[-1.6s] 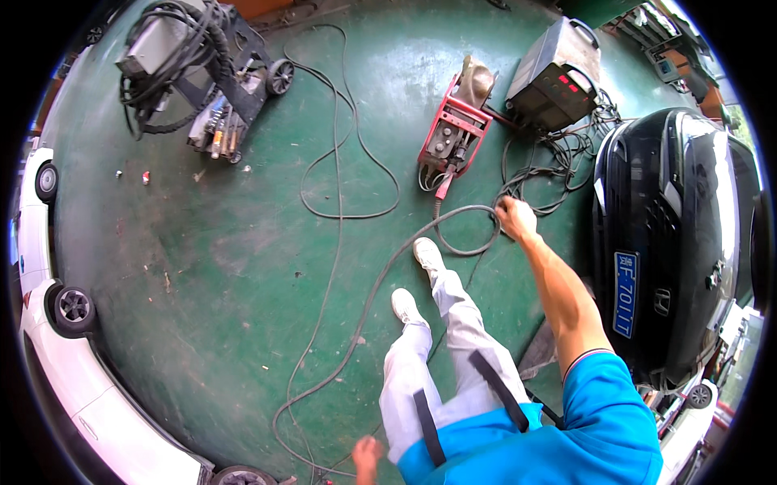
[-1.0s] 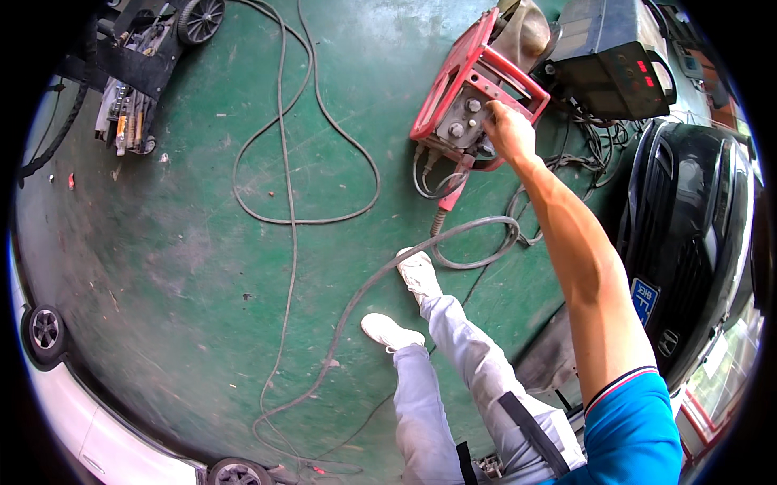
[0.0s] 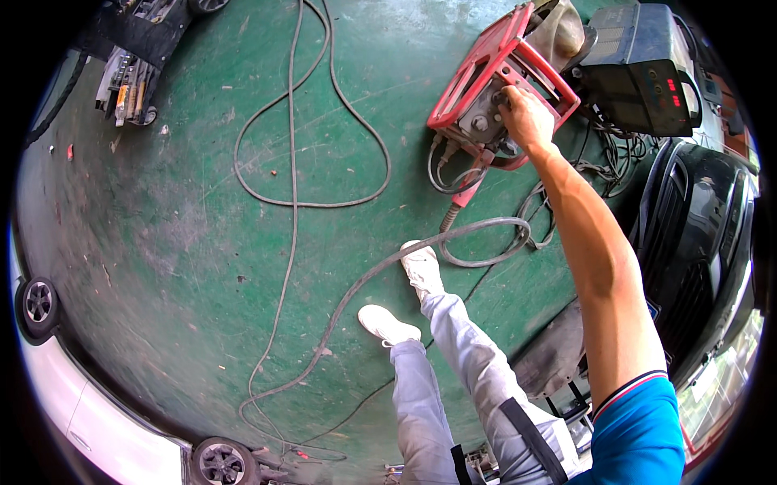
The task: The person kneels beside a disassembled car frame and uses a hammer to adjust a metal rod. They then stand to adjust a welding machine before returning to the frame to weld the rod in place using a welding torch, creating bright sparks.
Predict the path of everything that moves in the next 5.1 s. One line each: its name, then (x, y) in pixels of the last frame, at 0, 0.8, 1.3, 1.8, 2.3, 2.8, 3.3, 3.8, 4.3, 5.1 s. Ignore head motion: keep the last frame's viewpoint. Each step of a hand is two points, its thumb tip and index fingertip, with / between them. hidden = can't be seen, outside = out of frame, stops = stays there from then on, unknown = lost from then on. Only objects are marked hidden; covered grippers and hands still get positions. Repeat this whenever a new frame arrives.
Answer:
left hand: (374, 436)/(376, 435) (374, 436)/(376, 435) (373, 437)/(375, 437) (372, 438)/(374, 437) (402, 468)/(405, 467) (478, 466)/(481, 469) (426, 471)/(429, 468) outside outside (300, 466)/(302, 466)
right hand: (501, 106)/(506, 95) (480, 133)/(489, 122) (482, 132)/(485, 124) (490, 148)/(495, 128) (538, 373)/(544, 361) (497, 391)/(497, 382) (407, 459)/(407, 457) (365, 441)/(368, 440) (295, 475)/(293, 469) (301, 451)/(306, 446)

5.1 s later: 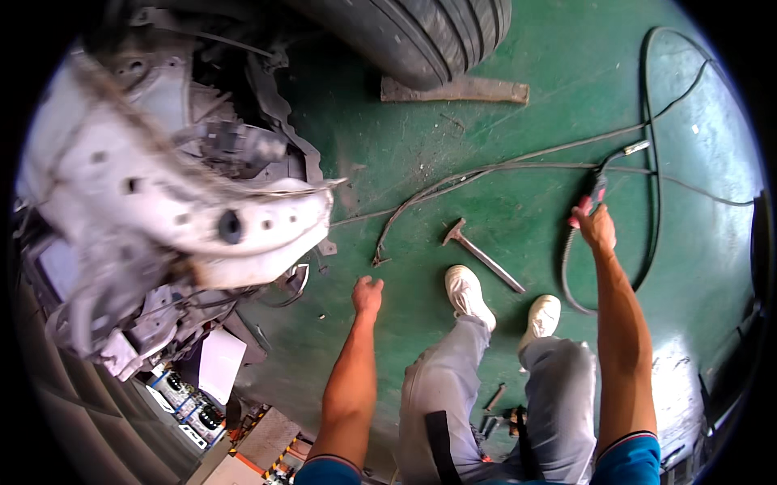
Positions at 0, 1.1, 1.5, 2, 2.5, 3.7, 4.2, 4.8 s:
welding torch with red handle: (599, 189) (637, 238) (661, 267) (663, 271) (632, 284) (544, 260) (537, 236) (524, 242)
metal ground clamp on gray cable: (379, 257) (321, 283) (258, 207) (255, 201) (219, 206) (216, 199) (227, 178) (228, 176)
left hand: (376, 278)/(374, 282) (327, 299)/(324, 290) (257, 238)/(272, 228) (260, 245)/(270, 237) (225, 260)/(211, 249) (230, 257)/(188, 259) stops
right hand: (578, 212)/(597, 213) (630, 292)/(634, 264) (644, 328)/(652, 290) (635, 345)/(643, 289) (611, 353)/(615, 306) (547, 312)/(557, 255) (536, 296)/(544, 246) (533, 292)/(536, 241)

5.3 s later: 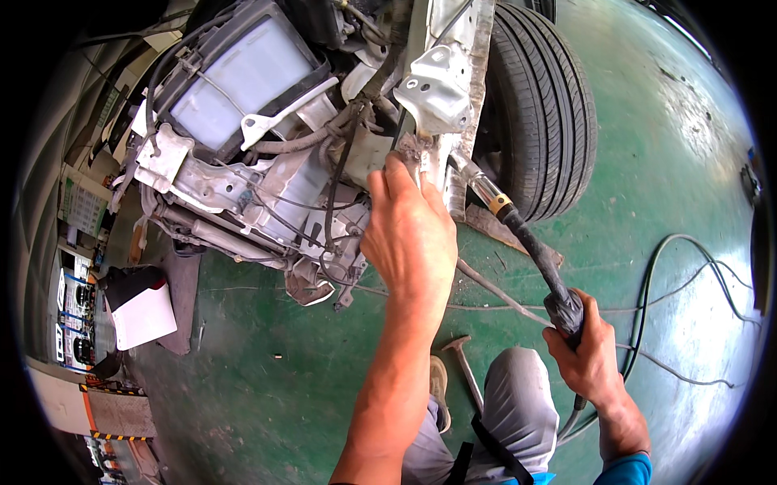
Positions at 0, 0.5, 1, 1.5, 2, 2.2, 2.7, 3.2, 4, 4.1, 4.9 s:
welding torch with red handle: (557, 289) (585, 289) (572, 287) (587, 272) (586, 274) (584, 275) (581, 278) (581, 279) (578, 276) (579, 275) (588, 266)
right hand: (551, 338)/(567, 293) (568, 340)/(583, 297) (559, 337)/(572, 296) (570, 328)/(578, 301) (568, 331)/(578, 305) (565, 333)/(577, 304) (564, 333)/(575, 301) (565, 333)/(576, 299) (563, 332)/(574, 301) (563, 330)/(574, 300) (573, 325)/(578, 297)

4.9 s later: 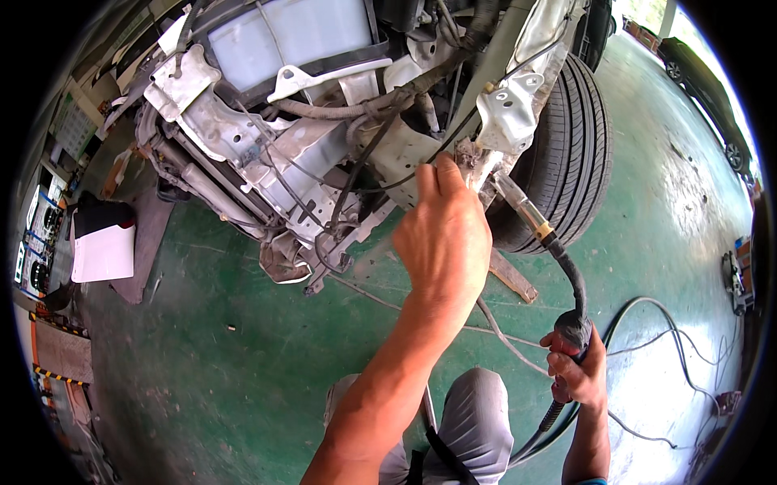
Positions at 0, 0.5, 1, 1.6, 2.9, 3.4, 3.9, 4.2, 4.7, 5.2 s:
welding torch with red handle: (578, 307) (576, 309) (576, 311) (576, 310) (572, 317) (569, 316) (567, 319) (568, 327) (569, 346) (543, 360)
metal ground clamp on gray cable: (466, 159) (464, 158) (466, 159) (467, 158) (462, 158) (464, 159) (464, 161) (464, 162) (439, 161) (431, 158)
left hand: (464, 188)/(443, 161) (465, 189)/(443, 161) (465, 189)/(443, 162) (465, 190)/(443, 160) (464, 188)/(440, 161) (462, 187)/(439, 161) (466, 197)/(451, 172) (464, 188)/(444, 167) (450, 180)/(432, 170) (447, 178)/(427, 169)
right hand: (554, 358)/(562, 333) (552, 361)/(560, 335) (549, 362)/(562, 339) (550, 362)/(562, 340) (546, 368)/(558, 340) (542, 367)/(556, 339) (542, 367)/(554, 345) (542, 380)/(556, 351) (540, 398)/(560, 365) (519, 407)/(547, 371)

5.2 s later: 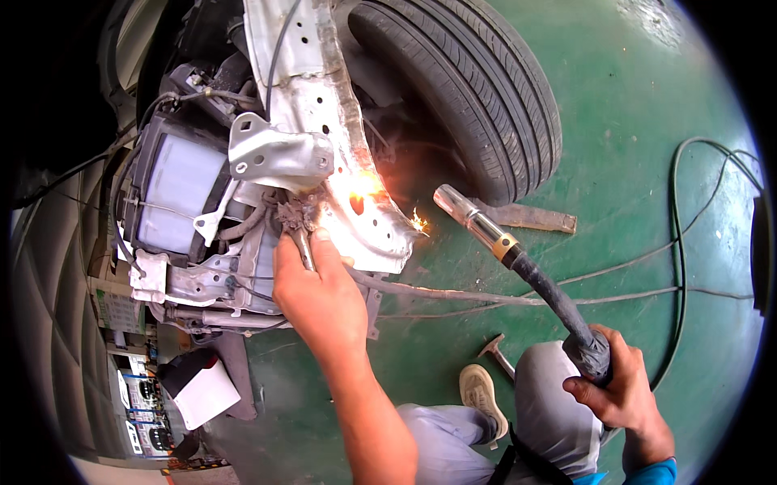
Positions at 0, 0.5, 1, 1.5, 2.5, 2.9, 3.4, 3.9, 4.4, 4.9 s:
welding torch with red handle: (574, 323) (565, 325) (614, 268) (636, 144) (575, 69) (570, 61) (563, 49) (564, 47) (564, 56) (566, 57)
metal ground clamp on gray cable: (297, 226) (299, 226) (308, 218) (319, 229) (310, 199) (314, 193) (310, 200) (316, 191) stops
left hand: (317, 233)/(310, 232) (320, 233)/(316, 238) (321, 232)/(311, 230) (338, 236)/(306, 223) (333, 234)/(320, 229) (337, 218)/(318, 218) (331, 231)/(323, 229) (339, 217)/(322, 219) (341, 221)/(321, 218) (336, 217)/(321, 220)
right hand: (563, 391)/(585, 333) (563, 391)/(580, 330) (606, 352)/(624, 299) (690, 250)/(668, 194) (654, 144)/(608, 110) (654, 140)/(607, 104) (659, 138)/(605, 94) (662, 148)/(605, 91) (657, 152)/(604, 102) (662, 157)/(602, 100)

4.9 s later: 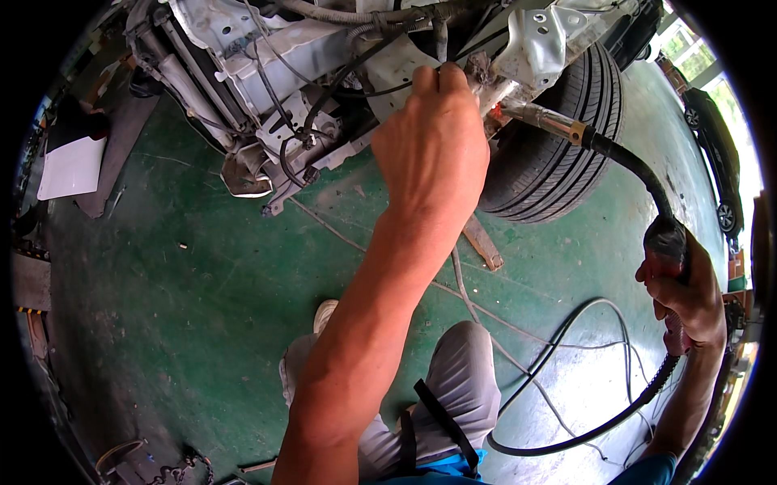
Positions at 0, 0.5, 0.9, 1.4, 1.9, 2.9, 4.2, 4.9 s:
right hand: (657, 289)/(652, 241) (659, 290)/(654, 243) (660, 291)/(654, 245) (658, 290)/(653, 245) (652, 293)/(651, 247) (650, 295)/(650, 252) (649, 299)/(645, 257) (656, 292)/(650, 250)

